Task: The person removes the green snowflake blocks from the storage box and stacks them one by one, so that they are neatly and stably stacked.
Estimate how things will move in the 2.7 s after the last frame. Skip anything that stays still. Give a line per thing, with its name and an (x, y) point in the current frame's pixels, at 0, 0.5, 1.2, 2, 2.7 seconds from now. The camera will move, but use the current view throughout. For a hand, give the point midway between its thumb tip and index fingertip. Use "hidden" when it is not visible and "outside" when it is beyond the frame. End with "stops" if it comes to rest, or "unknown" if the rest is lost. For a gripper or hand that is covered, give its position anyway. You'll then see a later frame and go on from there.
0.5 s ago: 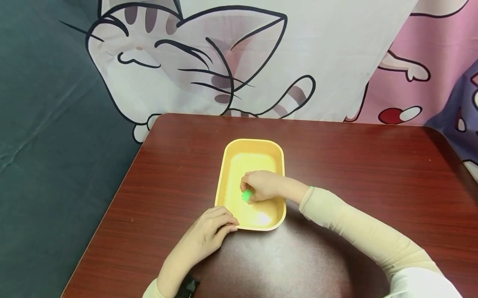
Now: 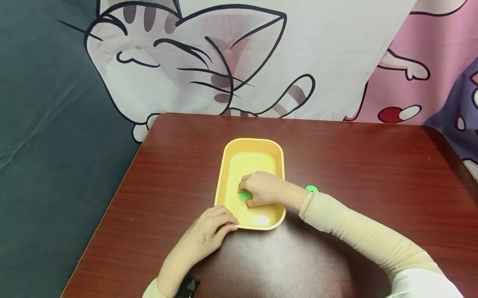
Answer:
green snowflake block: (245, 195) (246, 191) (277, 178) (312, 188) hidden
right hand: (244, 199) (245, 194) (276, 181) (313, 191) unknown

